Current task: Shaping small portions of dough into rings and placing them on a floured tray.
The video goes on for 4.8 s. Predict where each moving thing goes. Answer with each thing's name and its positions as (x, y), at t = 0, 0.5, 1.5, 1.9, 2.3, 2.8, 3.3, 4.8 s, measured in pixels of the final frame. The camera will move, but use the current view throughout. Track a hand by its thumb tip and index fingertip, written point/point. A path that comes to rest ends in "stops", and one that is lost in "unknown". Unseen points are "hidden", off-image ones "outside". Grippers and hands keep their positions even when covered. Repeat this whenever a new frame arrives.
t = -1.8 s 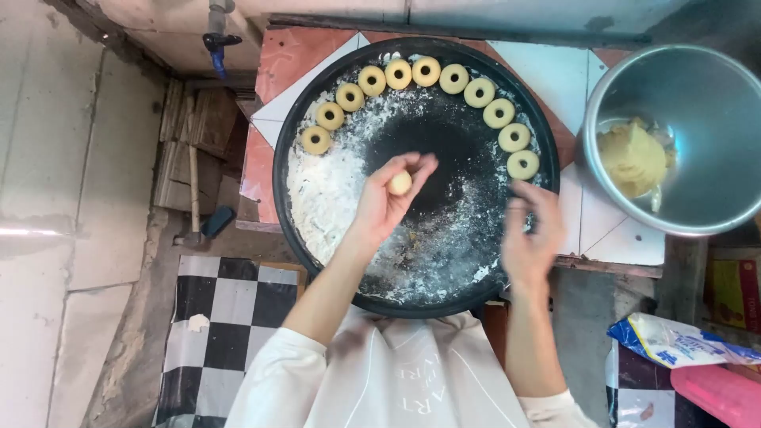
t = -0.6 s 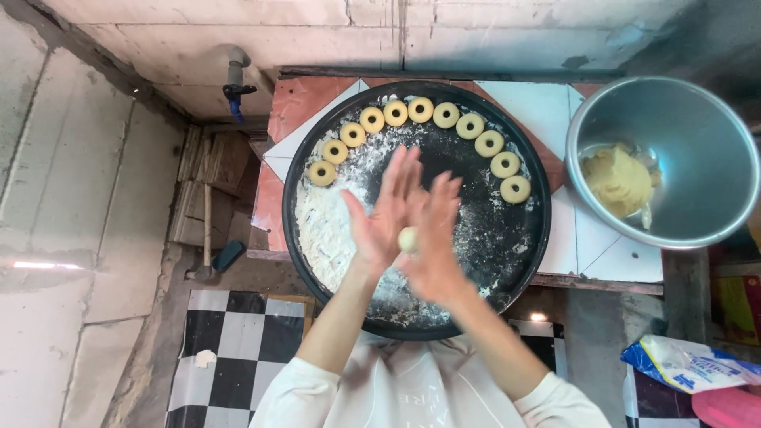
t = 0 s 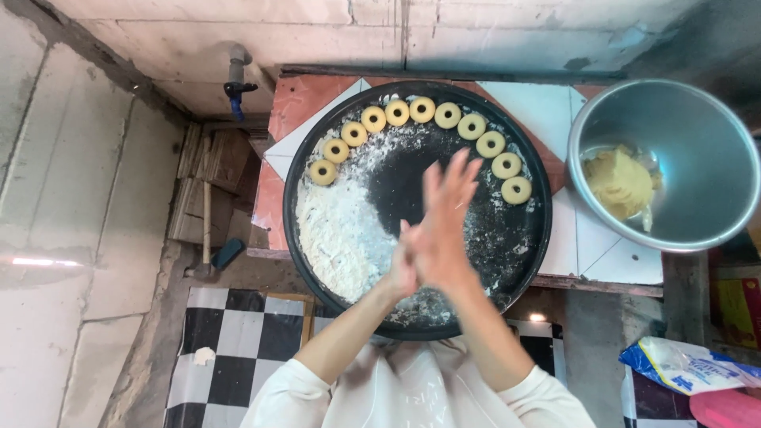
small yellow dough ball: (417, 239) (425, 242) (401, 245) (396, 246) (405, 245) (407, 243) (408, 241) hidden
left hand: (415, 234)/(421, 207) (374, 207)/(440, 173) (364, 195)/(402, 148) (353, 195)/(395, 153) (400, 201)/(405, 158) (412, 191)/(444, 165) (351, 210)/(406, 165) (364, 193)/(412, 185)
right hand: (397, 250)/(413, 179) (430, 219)/(450, 166) (383, 269)/(395, 205) (382, 260)/(395, 204) (398, 259)/(407, 199) (396, 232)/(414, 175) (397, 222)/(422, 165) (399, 222)/(416, 162)

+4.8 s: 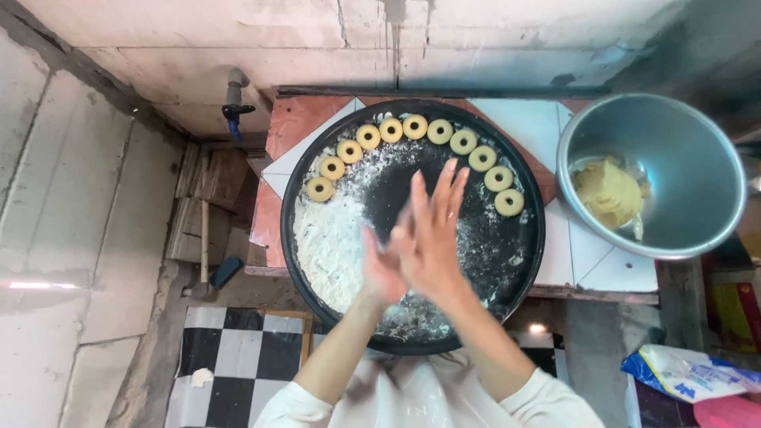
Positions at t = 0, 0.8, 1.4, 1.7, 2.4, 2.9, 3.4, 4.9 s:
small yellow dough ball: hidden (409, 245) (396, 247) (392, 247) (399, 241) (383, 247) (428, 240) (416, 234)
left hand: (359, 210)/(406, 202) (318, 219)/(381, 170) (318, 219)/(381, 170) (306, 218)/(364, 167) (316, 223)/(377, 174) (362, 228)/(382, 172) (422, 252)/(432, 201) (429, 241)/(409, 187)
right hand: (395, 238)/(409, 181) (381, 241)/(405, 184) (368, 282)/(379, 219) (371, 275)/(397, 199) (388, 243)/(409, 188) (383, 261)/(396, 204) (445, 223)/(458, 174) (469, 222)/(431, 197)

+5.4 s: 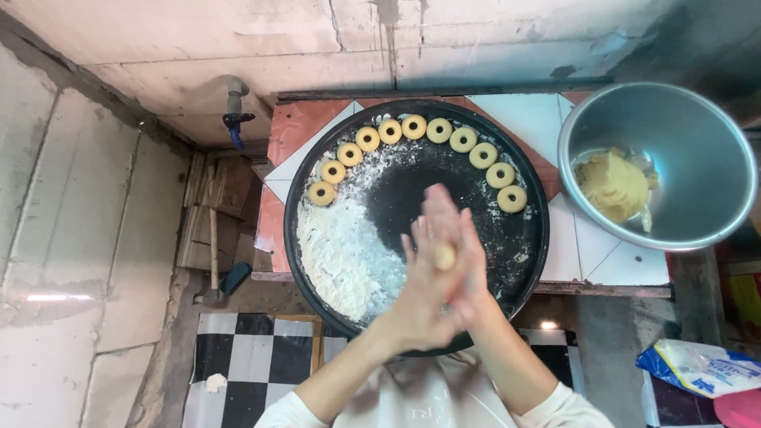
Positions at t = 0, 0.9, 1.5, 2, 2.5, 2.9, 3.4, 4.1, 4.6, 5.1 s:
small yellow dough ball: (444, 256) (427, 258) hidden hidden (412, 256) (414, 249) (396, 262) (409, 249) (394, 265) (394, 266)
left hand: (475, 309)/(471, 236) (410, 248)/(414, 201) (365, 233)/(416, 196) (359, 220)/(424, 180) (331, 228)/(393, 186) (336, 226)/(400, 184) (335, 222)/(387, 177) (345, 225)/(395, 185) (375, 278)/(376, 176) (341, 233)/(392, 188)
right hand: (470, 216)/(435, 194) (439, 252)/(435, 192) (387, 279)/(389, 218) (380, 266)/(386, 207) (391, 254)/(404, 198) (394, 250)/(408, 190) (388, 269)/(390, 213) (397, 246)/(407, 192) (367, 289)/(362, 227) (374, 241)/(384, 190)

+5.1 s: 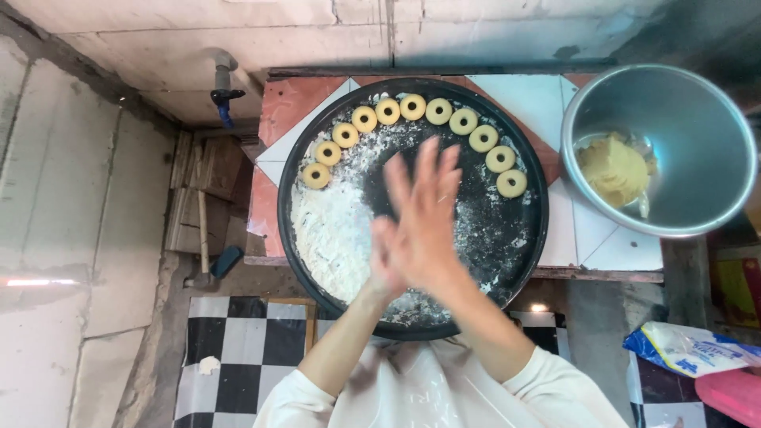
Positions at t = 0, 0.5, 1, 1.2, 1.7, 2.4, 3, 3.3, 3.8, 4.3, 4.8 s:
small yellow dough ball: (393, 247) (393, 249) (393, 250) (399, 247) (412, 238) (401, 246) (391, 254) (395, 243) (392, 250) (395, 246) (399, 242)
left hand: (336, 213)/(389, 167) (320, 214)/(386, 167) (347, 204)/(385, 159) (353, 208)/(406, 168) (342, 220)/(406, 174) (343, 220)/(388, 179) (355, 217)/(366, 175) (319, 211)/(368, 160) (375, 261)/(373, 155) (354, 217)/(378, 195) (347, 216)/(402, 184)
right hand: (372, 221)/(383, 167) (390, 225)/(405, 162) (384, 251)/(386, 199) (385, 236)/(389, 181) (389, 232)/(400, 170) (373, 243)/(364, 193) (361, 270)/(357, 208) (385, 255)/(385, 199) (361, 264)/(356, 217) (366, 251)/(371, 199) (374, 223)/(383, 161)

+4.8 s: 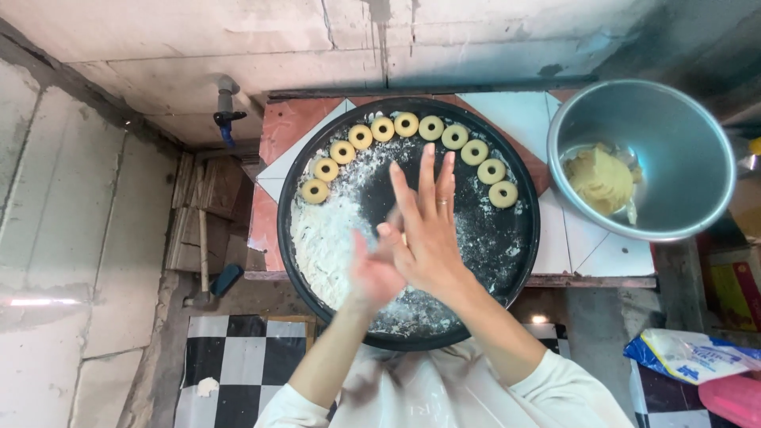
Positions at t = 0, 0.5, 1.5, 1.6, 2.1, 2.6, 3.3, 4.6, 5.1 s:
small yellow dough ball: (397, 249) (399, 246) (389, 248) (395, 249) (422, 249) (423, 251) (440, 255) hidden hidden
left hand: (347, 226)/(399, 195) (353, 218)/(390, 178) (316, 217)/(368, 172) (331, 225)/(386, 182) (439, 267)/(425, 202) (426, 219)/(392, 192) (482, 286)/(482, 229) (361, 230)/(406, 199) (419, 208)/(440, 182)
right hand: (373, 231)/(381, 172) (386, 244)/(388, 192) (354, 269)/(357, 206) (384, 226)/(395, 173) (438, 206)/(411, 183) (457, 244)/(439, 201) (447, 213)/(410, 198) (375, 281)/(376, 211) (398, 252)/(405, 190)

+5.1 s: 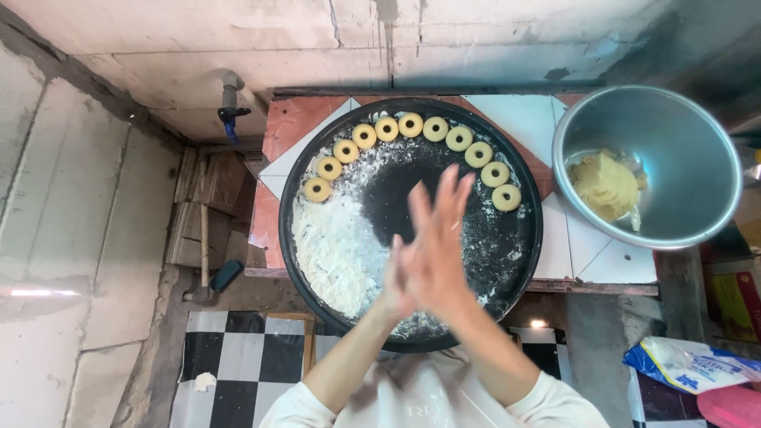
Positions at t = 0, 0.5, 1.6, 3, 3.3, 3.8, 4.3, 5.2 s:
small yellow dough ball: hidden (421, 242) hidden (395, 251) (402, 252) (416, 252) hidden hidden
left hand: (420, 214)/(442, 188) (403, 234)/(421, 192) (419, 244)/(436, 203) (341, 215)/(396, 182) (335, 212)/(404, 193) (383, 240)/(391, 181) (432, 244)/(426, 190) (375, 212)/(401, 173)
right hand: (398, 258)/(407, 196) (420, 226)/(434, 162) (427, 241)/(443, 178) (373, 255)/(379, 203) (379, 247)/(389, 192) (430, 236)/(417, 187) (435, 240)/(404, 226) (392, 270)/(390, 216)

